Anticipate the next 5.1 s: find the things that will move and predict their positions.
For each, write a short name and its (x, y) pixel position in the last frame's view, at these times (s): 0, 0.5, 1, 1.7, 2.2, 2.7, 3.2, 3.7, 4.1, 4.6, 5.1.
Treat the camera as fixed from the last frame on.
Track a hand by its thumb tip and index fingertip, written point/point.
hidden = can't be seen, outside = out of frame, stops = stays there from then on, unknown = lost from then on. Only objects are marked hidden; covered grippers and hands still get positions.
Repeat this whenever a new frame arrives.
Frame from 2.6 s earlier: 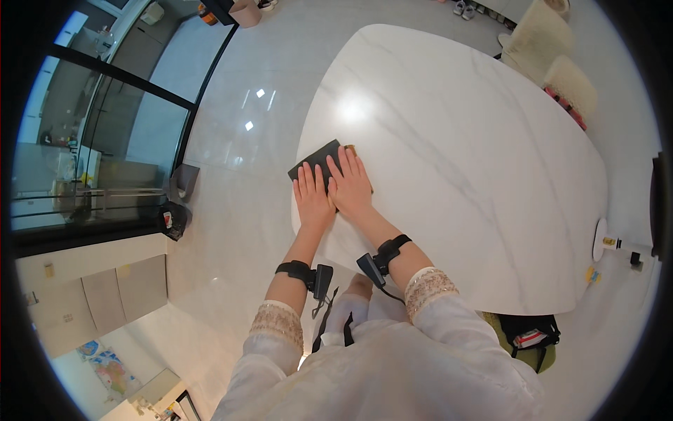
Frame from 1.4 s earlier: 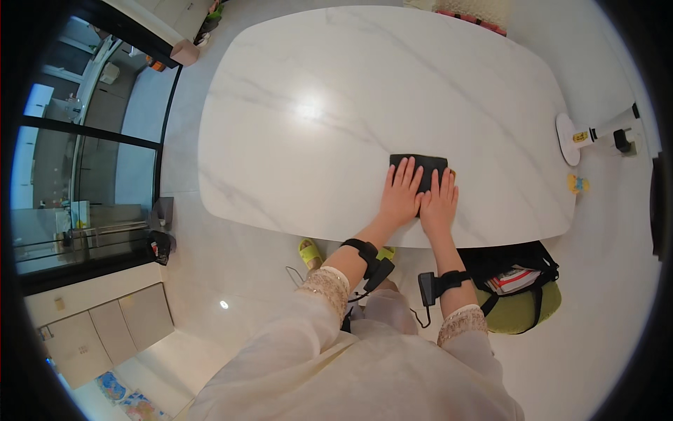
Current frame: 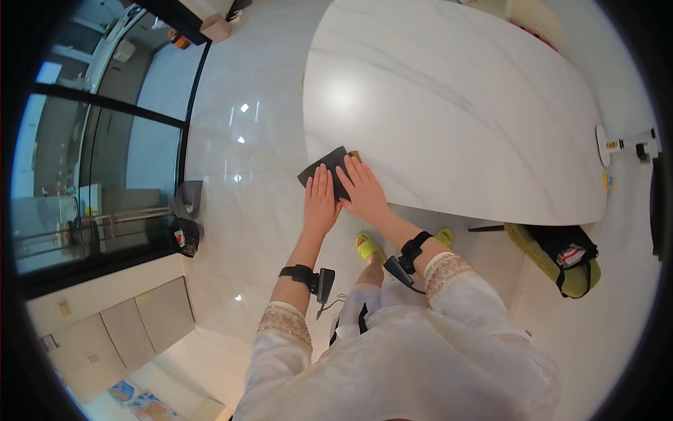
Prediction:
dark gray and orange cleaning cloth: (331, 173) (422, 187) (506, 203) (546, 208) (553, 214) (558, 208) (571, 205) (583, 204) (573, 209) (535, 206) (503, 202)
left hand: (340, 200)/(331, 172) (415, 212)/(430, 181) (500, 213)/(511, 196) (535, 222)/(553, 199) (542, 216)/(558, 201) (545, 214)/(558, 203) unknown
right hand: (341, 198)/(340, 168) (438, 205)/(439, 184) (514, 216)/(520, 201) (550, 215)/(556, 201) (546, 228)/(554, 226) (553, 208)/(545, 219) (570, 207)/(563, 217) (579, 204)/(571, 212) (569, 209)/(561, 220) (528, 206)/(520, 217) (498, 203)/(490, 211)

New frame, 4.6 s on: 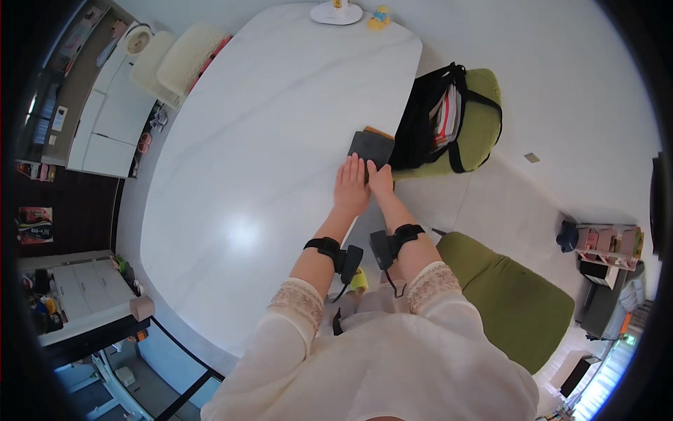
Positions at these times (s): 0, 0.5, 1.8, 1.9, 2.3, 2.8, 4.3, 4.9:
dark gray and orange cleaning cloth: (370, 151) (349, 195) (282, 311) (278, 315) (252, 324) (255, 322) (201, 291) (188, 270)
right hand: (367, 161)/(380, 168) (345, 207)/(356, 210) (277, 316)/(287, 309) (275, 320)/(283, 314) (245, 323)/(252, 315) (256, 323)/(254, 312) (200, 288)/(191, 276) (188, 263)/(185, 249)

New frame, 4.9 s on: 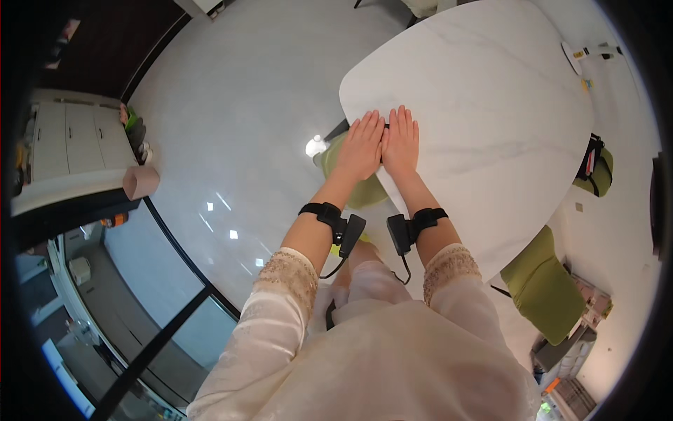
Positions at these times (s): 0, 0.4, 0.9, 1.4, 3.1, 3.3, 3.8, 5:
dark gray and orange cleaning cloth: (385, 139) (373, 112) (376, 95) (392, 87) (487, 30) (496, 28) (513, 28) (522, 22)
left hand: (382, 141)/(380, 119) (367, 116)/(374, 96) (372, 95)/(373, 70) (392, 88)/(399, 65) (486, 31)/(493, 21) unknown
right hand: (386, 130)/(393, 111) (376, 108)/(388, 93) (381, 97)/(401, 92) (406, 88)/(425, 90) (496, 34)/(508, 41) (504, 31)/(515, 39) (521, 32)/(530, 39) (528, 25)/(535, 31)

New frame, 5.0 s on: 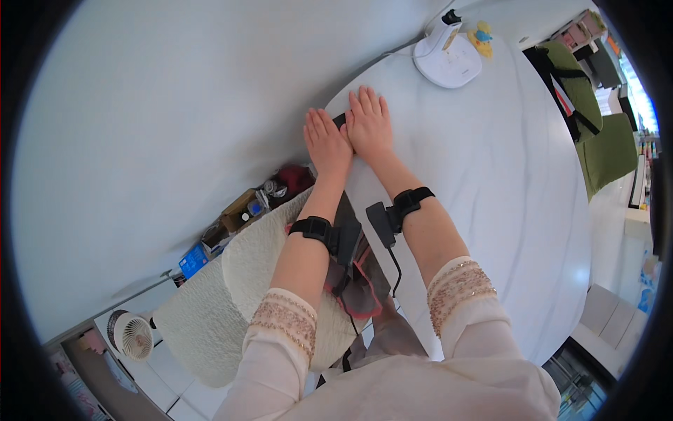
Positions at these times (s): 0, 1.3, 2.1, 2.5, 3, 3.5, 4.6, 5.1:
dark gray and orange cleaning cloth: (342, 125) (437, 318) (477, 351) (495, 345) (521, 336) (519, 344) (465, 376) (450, 356)
left hand: (343, 125)/(318, 110) (433, 315)/(442, 297) unknown
right hand: (349, 112)/(354, 93) (446, 319)/(463, 309) (482, 353)/(494, 348) (501, 347)/(511, 341) (525, 335)/(533, 331) (522, 344)/(531, 339) (466, 374)/(475, 379) (453, 356)/(459, 366)

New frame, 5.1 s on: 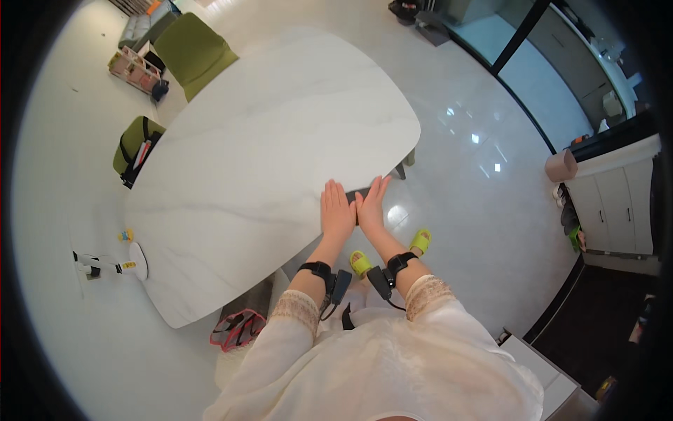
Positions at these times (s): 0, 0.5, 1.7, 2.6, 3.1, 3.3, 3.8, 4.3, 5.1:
dark gray and orange cleaning cloth: (355, 199) (398, 212) (534, 187) (563, 129) (572, 112) (578, 107) (588, 111) (630, 158) (641, 166)
left hand: (352, 204)/(337, 184) (368, 215)/(357, 193) (533, 181)/(531, 164) (557, 112)/(554, 115) (568, 98)/(566, 101) (573, 93)/(571, 96) (592, 102)/(592, 104) (620, 134)/(627, 140) (634, 148)/(638, 153)
right hand: (357, 194)/(379, 176) (403, 198)/(421, 188) (543, 191)/(531, 182) (578, 137)/(568, 134) (583, 118)/(576, 116) (586, 109)/(581, 108) (591, 114)/(588, 123) (631, 156)/(631, 163) (637, 160)/(641, 158)

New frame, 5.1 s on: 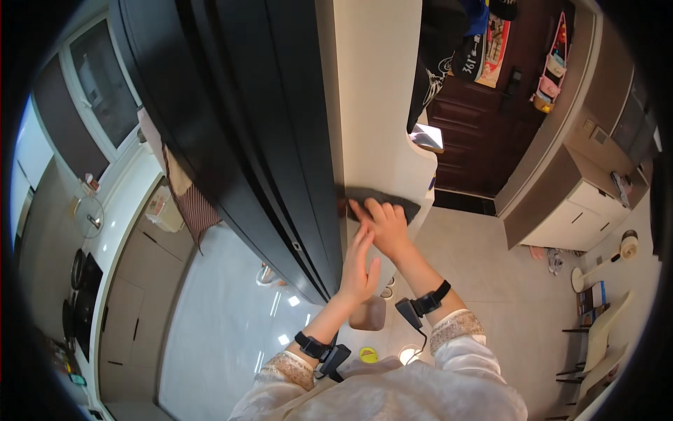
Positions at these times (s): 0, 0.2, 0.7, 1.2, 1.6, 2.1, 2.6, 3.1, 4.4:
dark gray and orange cleaning cloth: (383, 207) (390, 214) (392, 145) outside (399, 106) (404, 213) (406, 211) (417, 207) (411, 212)
left hand: (375, 258)/(369, 230) (380, 256)/(368, 224) (388, 233)/(368, 190) (393, 198)/(367, 145) (373, 209)/(355, 164) unknown
right hand: (365, 220)/(353, 201) (379, 225)/(367, 213) (374, 163)/(361, 148) (374, 1)/outside (374, 122)/(360, 97) (387, 221)/(383, 202) (391, 219)/(388, 197) (407, 221)/(405, 197) (405, 221)/(415, 201)

